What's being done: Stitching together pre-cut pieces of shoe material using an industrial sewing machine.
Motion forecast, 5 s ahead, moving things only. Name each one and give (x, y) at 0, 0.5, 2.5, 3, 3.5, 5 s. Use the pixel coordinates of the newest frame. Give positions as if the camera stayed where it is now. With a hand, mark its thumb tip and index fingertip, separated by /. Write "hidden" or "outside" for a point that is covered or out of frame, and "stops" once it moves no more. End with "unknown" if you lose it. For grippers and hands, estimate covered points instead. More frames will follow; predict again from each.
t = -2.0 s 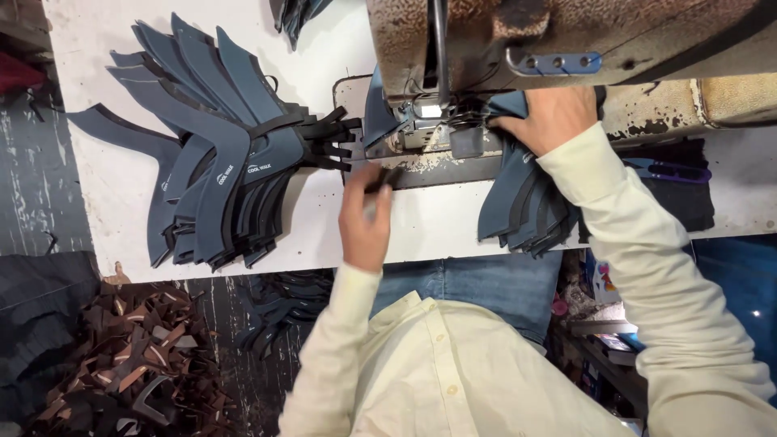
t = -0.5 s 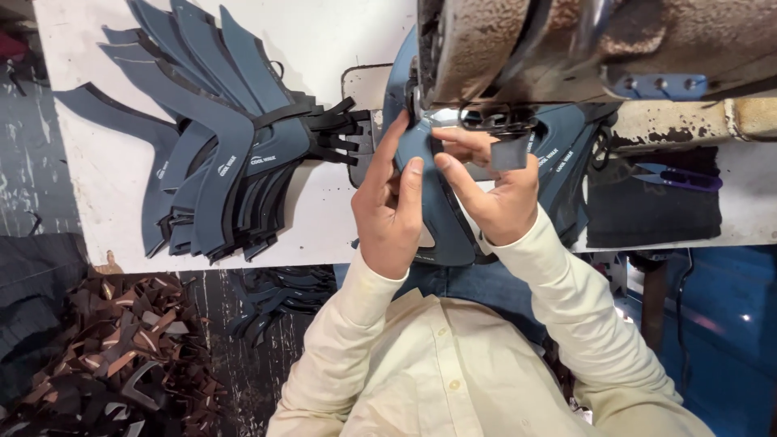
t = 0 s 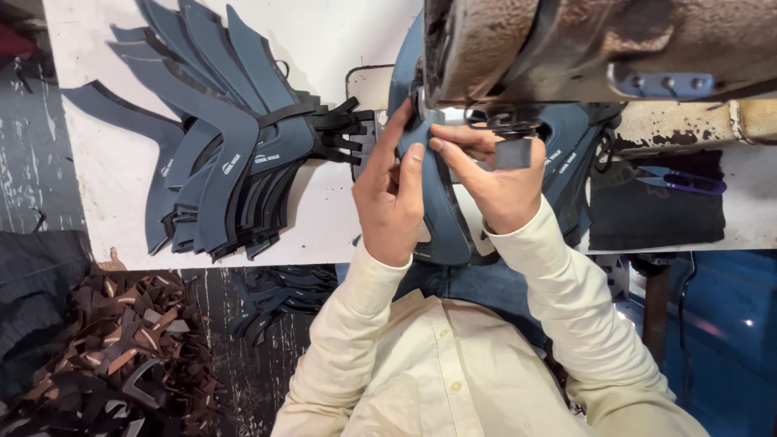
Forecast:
blue curved shoe piece: (437, 200) (426, 179) (372, 47) (381, 37) (399, 55) (422, 128)
blue curved shoe piece: (563, 158) (563, 158) (563, 158) (563, 158) (563, 158) (522, 178)
left hand: (415, 150)/(403, 105) (426, 219)/(396, 167) (402, 102)/(406, 74) (407, 99)/(412, 64) (403, 104)/(428, 68) (407, 180)/(379, 119)
right hand: (443, 146)/(441, 126) (443, 144)/(439, 127) (734, 197)/(729, 180) unknown

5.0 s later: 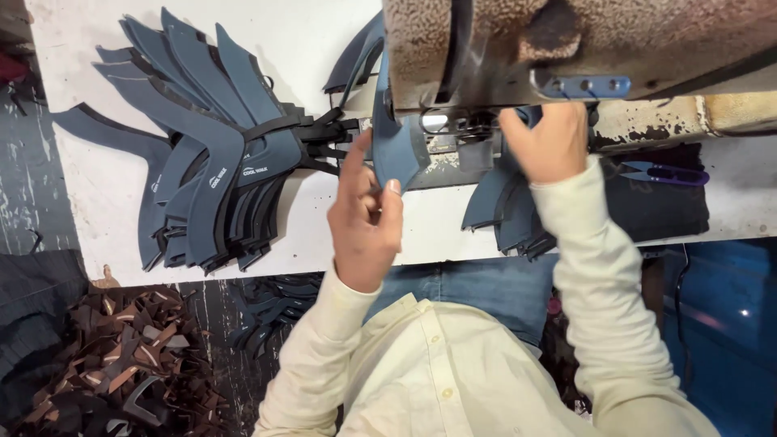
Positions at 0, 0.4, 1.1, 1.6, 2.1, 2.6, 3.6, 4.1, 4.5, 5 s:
blue curved shoe piece: (395, 140) (383, 118) (281, 30) stops
blue curved shoe piece: (500, 182) (537, 167) (418, 209) (428, 200) (407, 177) (402, 142) (353, 67) (336, 46) (357, 49) (361, 85)
left hand: (393, 188)/(363, 131) (376, 139)/(369, 81) (407, 185)/(386, 139) (404, 152)/(387, 109) (404, 213)/(380, 164) (390, 146)/(382, 90) (393, 118)/(391, 93) (381, 95)/(383, 73) (392, 116)/(390, 82) (399, 115)/(395, 107)
right hand: (509, 107)/(518, 95) (523, 141)/(552, 115) (435, 172)/(432, 141) (429, 154)/(426, 137) (427, 151)/(424, 136) (428, 151)/(426, 133) (673, 183)/(669, 147) unknown

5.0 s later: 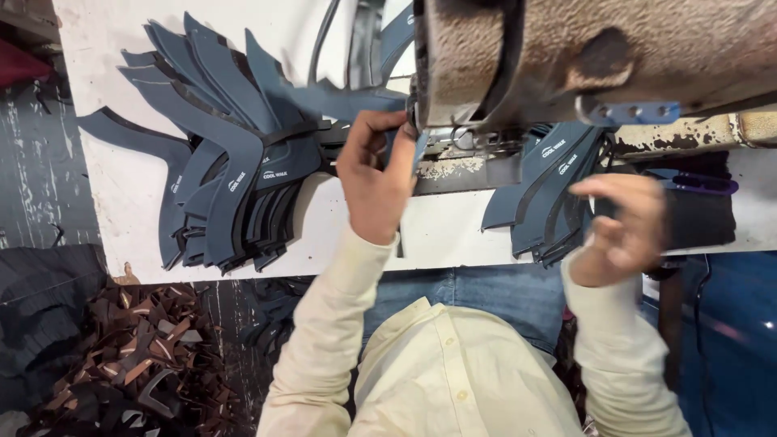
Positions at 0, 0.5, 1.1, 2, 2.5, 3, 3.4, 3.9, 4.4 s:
blue curved shoe piece: (382, 107) (376, 125) (421, 156) (389, 76) (357, 85) stops
blue curved shoe piece: (537, 168) (537, 168) (537, 168) (567, 189) (432, 227) (440, 225) (441, 205) (433, 194) (415, 171)
left hand: (416, 131)/(412, 122) (406, 156)/(402, 128) (433, 226)/(396, 171) (398, 137)/(393, 84) (418, 215)/(404, 169) (414, 174)/(401, 134) (424, 214)/(395, 158) (419, 210)/(402, 157) (398, 151)/(391, 98)
right hand: (575, 203)/(566, 187) (431, 164)/(431, 145) (441, 162)/(441, 143) (542, 194)/(578, 152) (464, 197)/(457, 167) (445, 167)/(443, 148) (439, 164)/(442, 144) (452, 165)/(448, 147) (437, 164)/(433, 143)

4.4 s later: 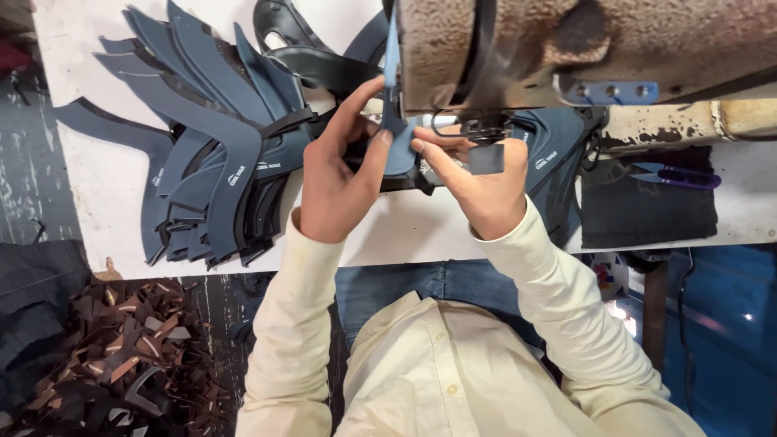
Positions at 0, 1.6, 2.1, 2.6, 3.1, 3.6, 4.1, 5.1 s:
blue curved shoe piece: (398, 140) (356, 70) (368, 62) (384, 75) (363, 90) (388, 111) (405, 133) (386, 92)
blue curved shoe piece: (549, 148) (549, 148) (549, 148) (549, 148) (549, 148) (549, 148) (549, 148) (417, 198)
left hand: (386, 134)/(378, 79) (395, 118)/(395, 92) (403, 114)/(405, 83) (394, 107)/(412, 78) (395, 115)/(394, 107) (396, 142)/(387, 105) (408, 195)/(378, 142) (409, 198)/(381, 156)

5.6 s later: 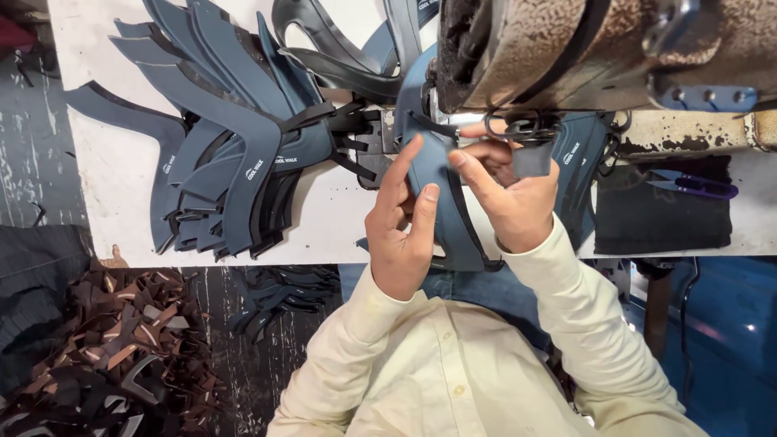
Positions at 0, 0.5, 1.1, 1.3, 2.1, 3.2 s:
blue curved shoe piece: (444, 200) (453, 307) (471, 199) (458, 189) (482, 169) (464, 134)
left hand: (430, 193)/(416, 142) (420, 300)/(443, 266) (436, 192)/(422, 137) (439, 176)/(424, 122) (438, 148)/(419, 95) (424, 174)/(412, 122)
right hand: (461, 161)/(481, 127) (520, 143)/(519, 144) (555, 228)/(555, 193) (482, 162)/(476, 131) (468, 134)/(479, 129) (465, 138)/(467, 119)

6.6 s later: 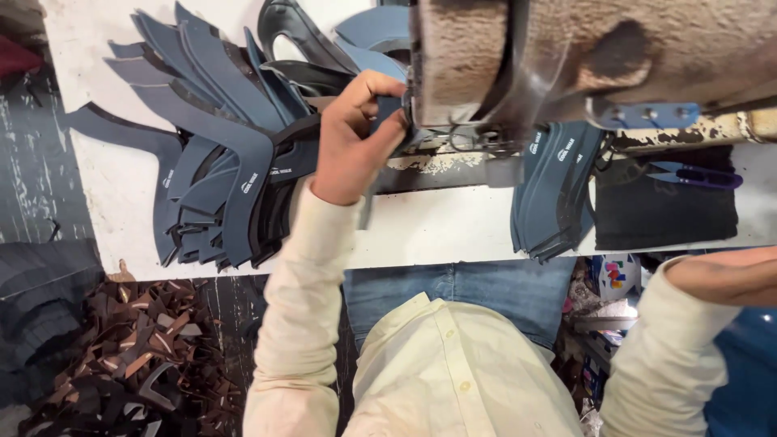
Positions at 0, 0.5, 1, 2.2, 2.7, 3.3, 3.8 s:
blue curved shoe piece: (382, 67) (386, 116) (392, 119) (414, 129) (410, 106) (409, 116) (409, 116)
blue curved shoe piece: (546, 170) (546, 170) (546, 170) (546, 170) (549, 193) (559, 173) (472, 253)
left hand: (411, 120)/(413, 101) (406, 150)/(400, 115) (411, 158)/(403, 123) (411, 151)/(396, 90) (415, 125)/(411, 63) (392, 178)/(394, 142) (451, 244)/(449, 215)
right hand: (767, 258)/(771, 218) (469, 173)/(461, 159) (436, 162)/(434, 141) (447, 159)/(446, 139) (534, 122)/(549, 103) (560, 130)/(578, 106) (469, 266)/(485, 225)

